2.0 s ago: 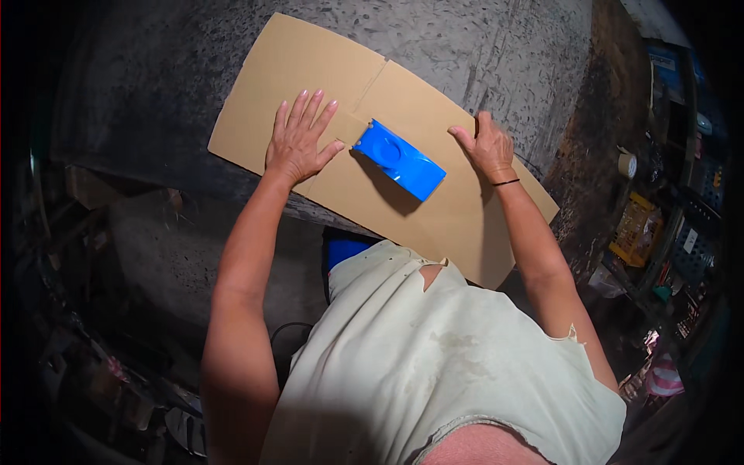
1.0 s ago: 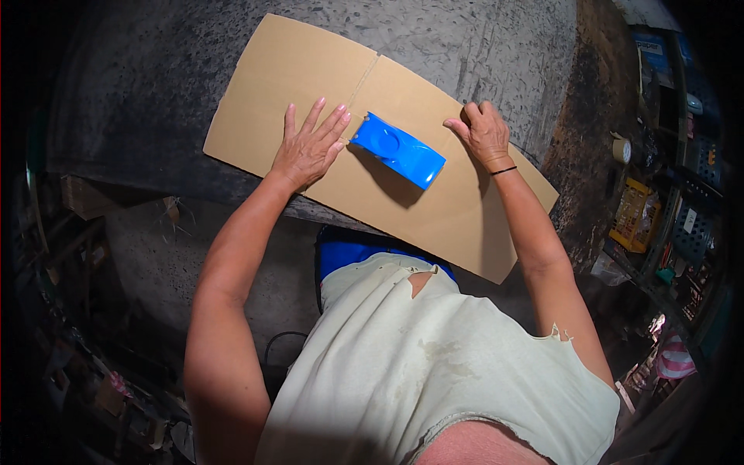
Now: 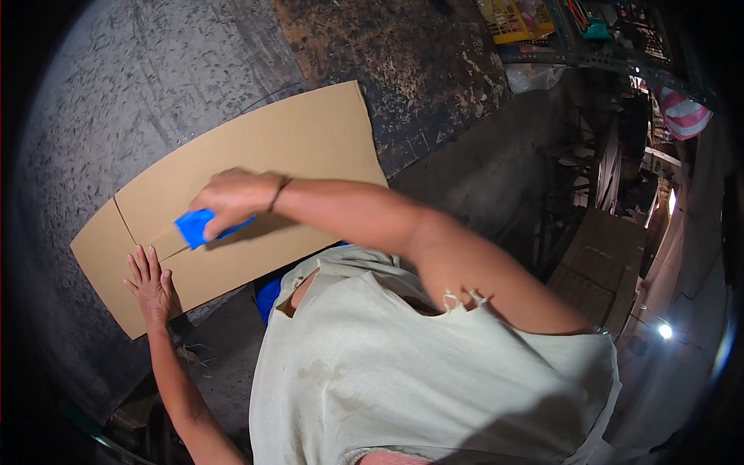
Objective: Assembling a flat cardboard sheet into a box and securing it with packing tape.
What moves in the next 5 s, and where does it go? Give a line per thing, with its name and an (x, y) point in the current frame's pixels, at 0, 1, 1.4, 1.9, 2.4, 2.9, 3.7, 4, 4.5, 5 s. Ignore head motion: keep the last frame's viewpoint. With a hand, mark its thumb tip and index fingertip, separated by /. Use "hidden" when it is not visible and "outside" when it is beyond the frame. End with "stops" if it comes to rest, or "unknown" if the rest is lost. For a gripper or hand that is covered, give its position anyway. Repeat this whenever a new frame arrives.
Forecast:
flattened brown cardboard box: (236, 195) (239, 198) (240, 198) (241, 198) (241, 198) (233, 202) (210, 211) (214, 211) (215, 212) (199, 220)
blue packing tape dispenser: (210, 224) (402, 142) (405, 141) (406, 143) (403, 142) (400, 140) (412, 134) (411, 136) (407, 137) (413, 133)
right hand: (213, 240)/(207, 220) (414, 151)/(395, 126) (419, 151)/(398, 125) (419, 152)/(398, 127) (414, 151)/(395, 126) (407, 150)/(392, 131) (417, 145)/(402, 118) (418, 147)/(403, 121) (411, 146)/(394, 123) (417, 145)/(403, 118)

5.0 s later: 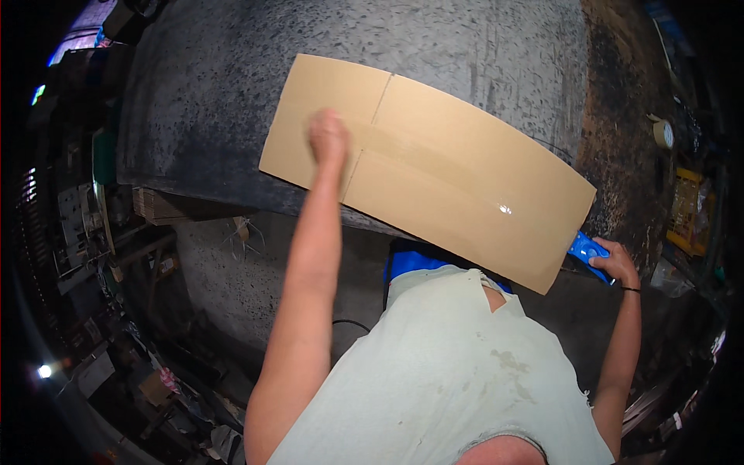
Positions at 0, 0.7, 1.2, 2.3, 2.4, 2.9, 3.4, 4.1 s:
flattened brown cardboard box: (421, 163) (436, 170) (436, 141) (471, 205) (474, 208) (462, 193) (477, 206) (457, 192)
blue packing tape dispenser: (592, 255) (590, 258) (563, 243) (540, 292) stops
left hand: (337, 118)/(339, 118) (278, 100)/(270, 107) (315, 61)/(304, 41) (494, 212)/(493, 211) (513, 253)/(513, 253) (480, 209)/(479, 213) (516, 265)/(517, 260) (480, 214)/(460, 181)
right hand: (594, 265)/(596, 240) (587, 264)/(592, 242) (559, 247)/(567, 226) (541, 302)/(545, 276) stops

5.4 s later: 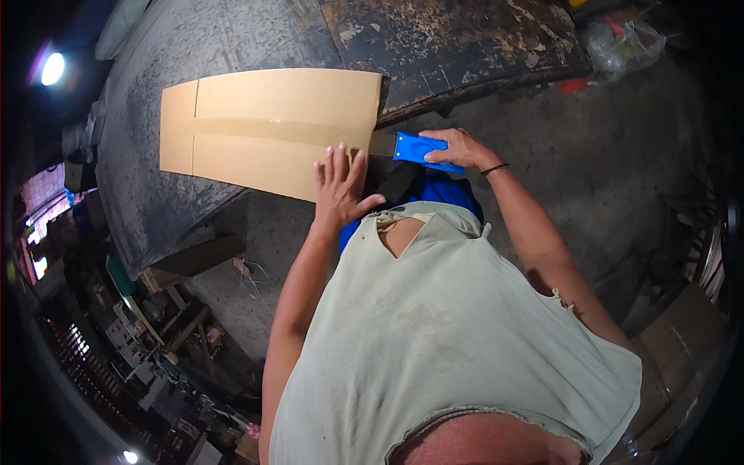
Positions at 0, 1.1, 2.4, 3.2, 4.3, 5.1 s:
flattened brown cardboard box: (273, 131) (81, 237) (252, 125) hidden (271, 117) (272, 118)
blue packing tape dispenser: (427, 151) hidden (202, 151) (201, 151) (250, 120) (253, 121)
left hand: (381, 201)/(354, 153) (100, 422)/(90, 423) (206, 173)/(191, 166) unknown

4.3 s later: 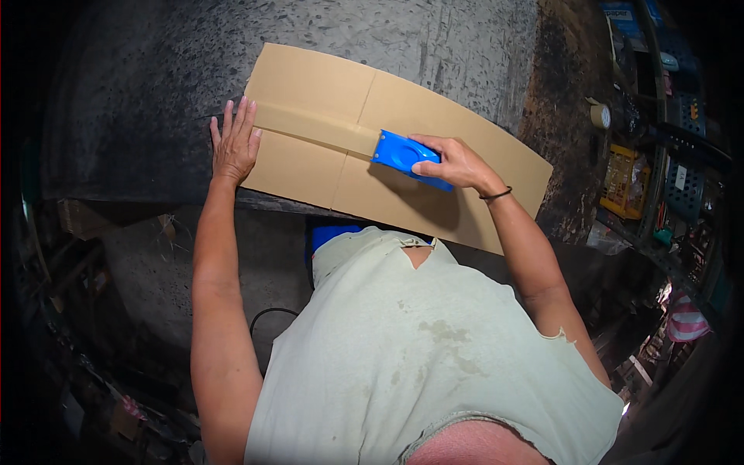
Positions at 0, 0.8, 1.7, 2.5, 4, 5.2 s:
blue packing tape dispenser: (412, 159) (405, 156) (404, 155) (406, 153) (404, 153) (544, 219)
right hand: (418, 169)/(412, 139) (407, 165)/(404, 142) (405, 164)/(403, 140) (408, 160)/(405, 139) (404, 160)/(402, 135) (548, 228)/(541, 203)

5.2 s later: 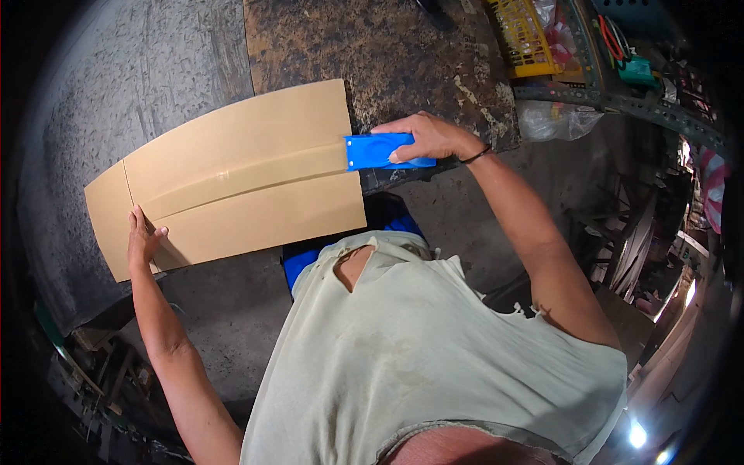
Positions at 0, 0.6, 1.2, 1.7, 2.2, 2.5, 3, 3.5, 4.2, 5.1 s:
flattened brown cardboard box: (232, 178) (234, 179) (233, 181) (211, 190) (202, 188) (198, 188) (209, 179) (178, 192) (220, 199) (236, 207)
blue packing tape dispenser: (387, 151) (397, 149) (388, 150) (389, 148) (396, 146) (404, 144) (405, 143) (361, 172) (383, 214) (400, 215)
left hand: (160, 230)/(135, 204) (159, 231)/(134, 206) (156, 216)/(136, 207) (340, 189)/(314, 156) (257, 189)/(261, 187) (176, 196)/(177, 196) (116, 240)/(108, 246) (79, 218)/(68, 226) (269, 180)/(263, 153) (327, 209)/(327, 203)
right hand: (395, 161)/(376, 132) (406, 160)/(389, 131) (386, 157)/(378, 134) (390, 153)/(382, 129) (400, 151)/(389, 127) (409, 148)/(399, 123) (408, 152)/(399, 126) (354, 178)/(358, 150) (386, 226)/(381, 197) (407, 230)/(395, 197)

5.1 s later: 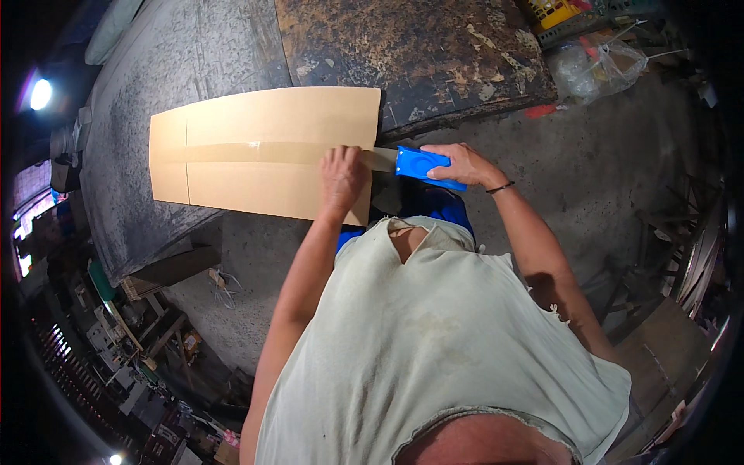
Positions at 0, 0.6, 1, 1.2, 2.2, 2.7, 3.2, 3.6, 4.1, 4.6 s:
flattened brown cardboard box: (270, 151) (264, 154) (266, 151) (269, 150) (52, 332) (115, 244) (194, 166) (209, 146) (213, 145) (219, 141)
blue packing tape dispenser: (429, 166) (430, 166) (427, 163) (427, 164) (55, 252) (43, 281) (160, 174) (184, 164) (182, 168) (197, 123)
left hand: (356, 159)/(356, 154) (293, 154)/(294, 154) (283, 169)/(274, 160) (306, 215)/(290, 189) unknown

